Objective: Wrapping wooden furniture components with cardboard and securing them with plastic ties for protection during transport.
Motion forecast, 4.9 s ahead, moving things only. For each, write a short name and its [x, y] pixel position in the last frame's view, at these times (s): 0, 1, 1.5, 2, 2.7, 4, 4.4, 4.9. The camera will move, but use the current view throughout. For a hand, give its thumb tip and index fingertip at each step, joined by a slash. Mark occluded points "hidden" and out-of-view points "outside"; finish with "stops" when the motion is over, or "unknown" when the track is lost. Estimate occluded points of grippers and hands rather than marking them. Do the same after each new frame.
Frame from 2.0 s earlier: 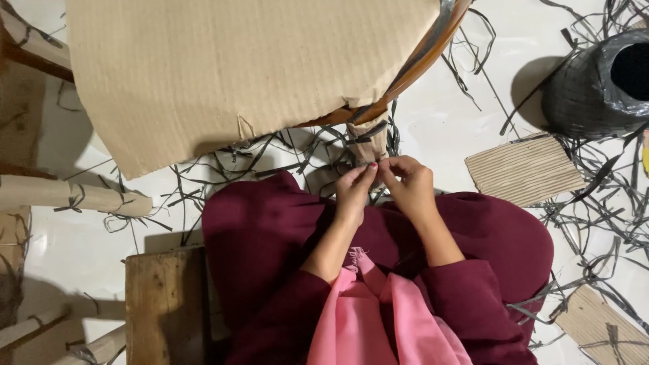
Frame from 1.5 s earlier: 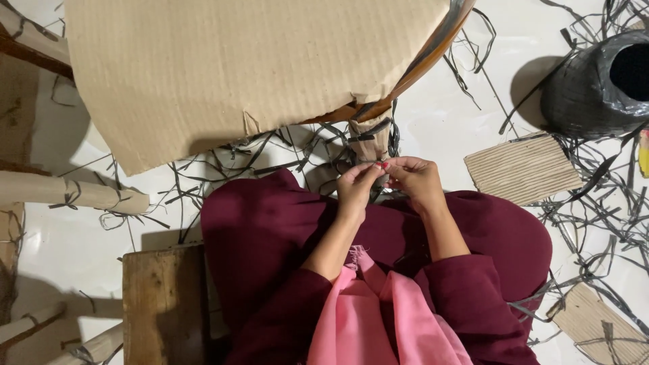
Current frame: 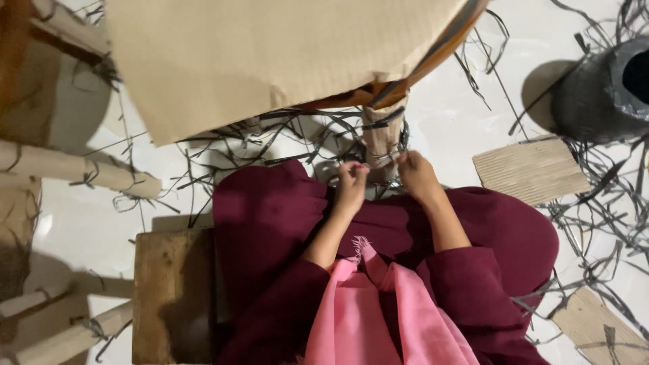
short black plastic tie: hidden hidden hidden hidden hidden hidden [257, 155] [275, 163]
left hand: [364, 165]/[359, 164] [352, 237]/[347, 210] [327, 224]/[318, 191] [305, 205]/[315, 205] [281, 203]/[286, 209] [277, 196]/[280, 202] [276, 197]/[280, 206] [277, 195]/[280, 196]
right hand: [400, 155]/[399, 162] [350, 221]/[349, 220] [292, 228]/[297, 226] [306, 161]/[299, 165] [293, 172]/[292, 168] [260, 170]/[257, 167] [265, 166]/[270, 164] [281, 162]/[283, 163]

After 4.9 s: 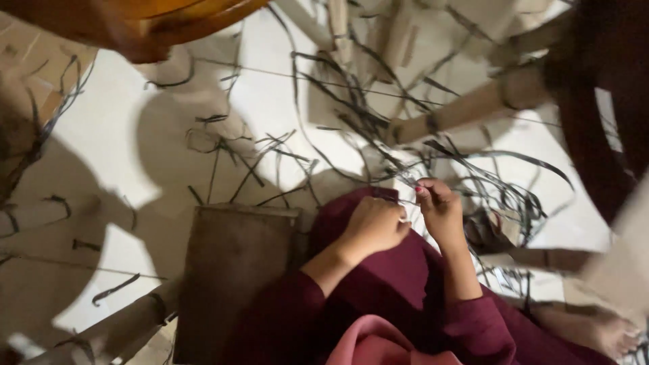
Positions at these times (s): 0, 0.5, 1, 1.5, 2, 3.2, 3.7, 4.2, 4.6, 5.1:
short black plastic tie: [408, 182] [479, 255] [552, 289] [580, 292] [607, 283] [483, 254] [493, 256] [504, 250] [496, 246] [494, 244]
left hand: [404, 223]/[397, 222] [469, 247]/[473, 245] [481, 256]/[481, 247] [468, 237]/[461, 228] [459, 230]/[459, 221] [446, 233]/[443, 232] [494, 254]/[497, 257] [484, 249]/[496, 258] [482, 250]/[492, 251] [488, 244]/[487, 232]
right hand: [418, 187]/[417, 188] [496, 274]/[490, 268] [619, 332]/[620, 324] [630, 333]/[636, 329] [625, 319]/[630, 313] [504, 253]/[505, 247] [495, 266]/[489, 260] [502, 268]/[508, 266] [503, 260]/[505, 261] [503, 255]/[495, 253]

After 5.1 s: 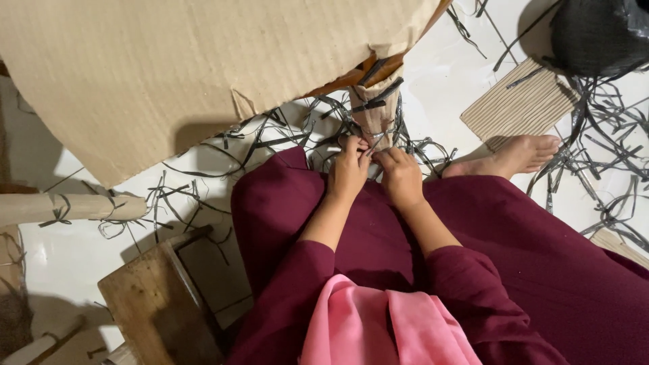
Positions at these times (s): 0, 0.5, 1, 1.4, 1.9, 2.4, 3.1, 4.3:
short black plastic tie: [371, 150] [378, 157] [381, 153] [381, 149] [376, 153] [385, 150] [388, 154] [380, 153]
left hand: [370, 152]/[362, 143] [368, 159]/[376, 163] [365, 166]/[374, 163] [377, 153]/[380, 153] [372, 155]/[378, 155] [374, 153]/[377, 149] [385, 154]/[380, 149] [378, 161]/[377, 154]
right hand: [380, 155]/[375, 157] [390, 162]/[382, 158] [399, 141]/[395, 141] [398, 144]/[391, 142] [387, 171]/[381, 174] [398, 151]/[394, 149] [402, 155]/[398, 153] [381, 159]/[384, 155]

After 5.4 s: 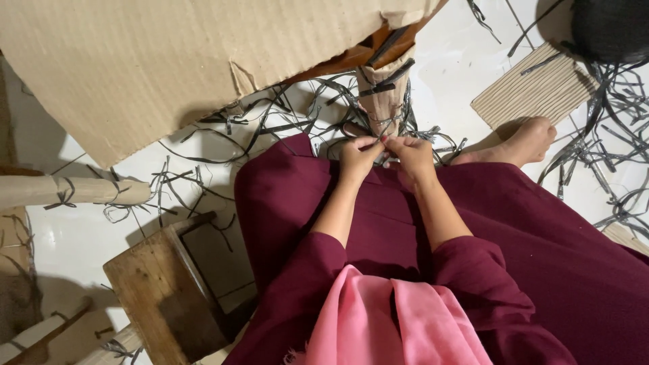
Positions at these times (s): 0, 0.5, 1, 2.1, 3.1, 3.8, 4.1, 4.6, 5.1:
thin black plastic strip: hidden hidden hidden hidden [431, 134] [446, 110] [447, 107] [436, 144] [467, 135]
left hand: [386, 147]/[380, 144] [384, 147]/[378, 143] [384, 145]/[378, 142] [380, 144]/[381, 144] [382, 176]/[379, 167] [391, 162]/[392, 162] [397, 155]/[400, 155] [394, 182]/[395, 179] [393, 177]/[398, 173]
right hand: [386, 140]/[385, 142] [390, 142]/[391, 141] [389, 141]/[393, 137] [390, 139]/[394, 135] [416, 154]/[426, 147] [450, 127]/[467, 110] [466, 129]/[458, 116] [428, 147]/[431, 144] [516, 100]/[510, 120]

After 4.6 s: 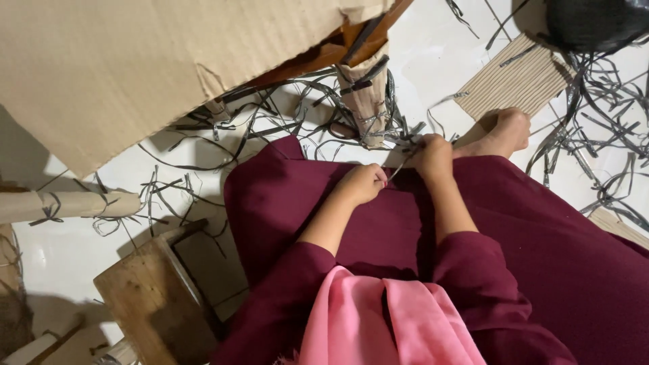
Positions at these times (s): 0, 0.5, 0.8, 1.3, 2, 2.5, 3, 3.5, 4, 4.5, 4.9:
wooden chair wrapped in cardboard: [193, 56] [193, 56] [193, 56] [193, 56] [193, 56] [193, 56] [193, 56] [193, 56] [193, 56] [193, 56] [283, 41]
thin black plastic strip: [423, 145] [452, 136] [403, 135] [385, 144] hidden hidden hidden hidden hidden hidden hidden
left hand: [382, 184]/[384, 181] [382, 180]/[387, 176] [401, 171]/[397, 146] [384, 199]/[387, 201] [379, 209]/[378, 207] [388, 217]/[384, 214] [375, 194]/[367, 190] [365, 184]/[358, 183] [338, 161]/[339, 167] [341, 149]/[342, 157] [351, 152]/[349, 138]
right hand: [416, 148]/[418, 145] [497, 101]/[492, 120] [412, 129]/[412, 138] [377, 156]/[390, 156] [330, 148]/[330, 144] [342, 153]/[340, 155] [343, 150]/[345, 155] [415, 164]/[415, 173] [333, 155]/[329, 168] [411, 97]/[412, 97] [366, 136]/[397, 121]

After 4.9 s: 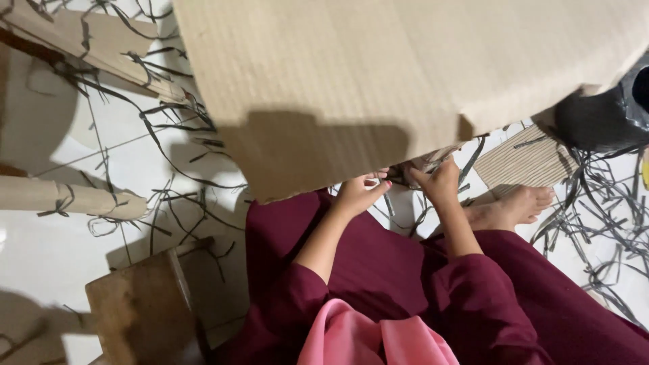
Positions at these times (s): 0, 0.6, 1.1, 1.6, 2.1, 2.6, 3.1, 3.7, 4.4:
wooden chair wrapped in cardboard: [385, 81] [306, 63] [308, 39] stops
long black plastic strip: hidden [510, 138] [497, 128] [493, 120] [504, 133] [496, 230] [505, 172] [487, 188] [467, 150]
left hand: [389, 183]/[387, 169] [404, 172]/[375, 181] [396, 226]/[397, 226] [400, 224]/[402, 216] [401, 211]/[411, 208] [429, 236]/[413, 195] [426, 203]/[431, 200] [450, 213]/[436, 154] [404, 181]/[413, 179]
right hand: [402, 169]/[433, 160] [362, 183]/[377, 163] [391, 145]/[396, 143] [413, 131]/[409, 132] [542, 148]/[543, 151] [517, 235]/[510, 247] [605, 127]/[597, 135] [474, 178]/[462, 185] [389, 130]/[393, 127]

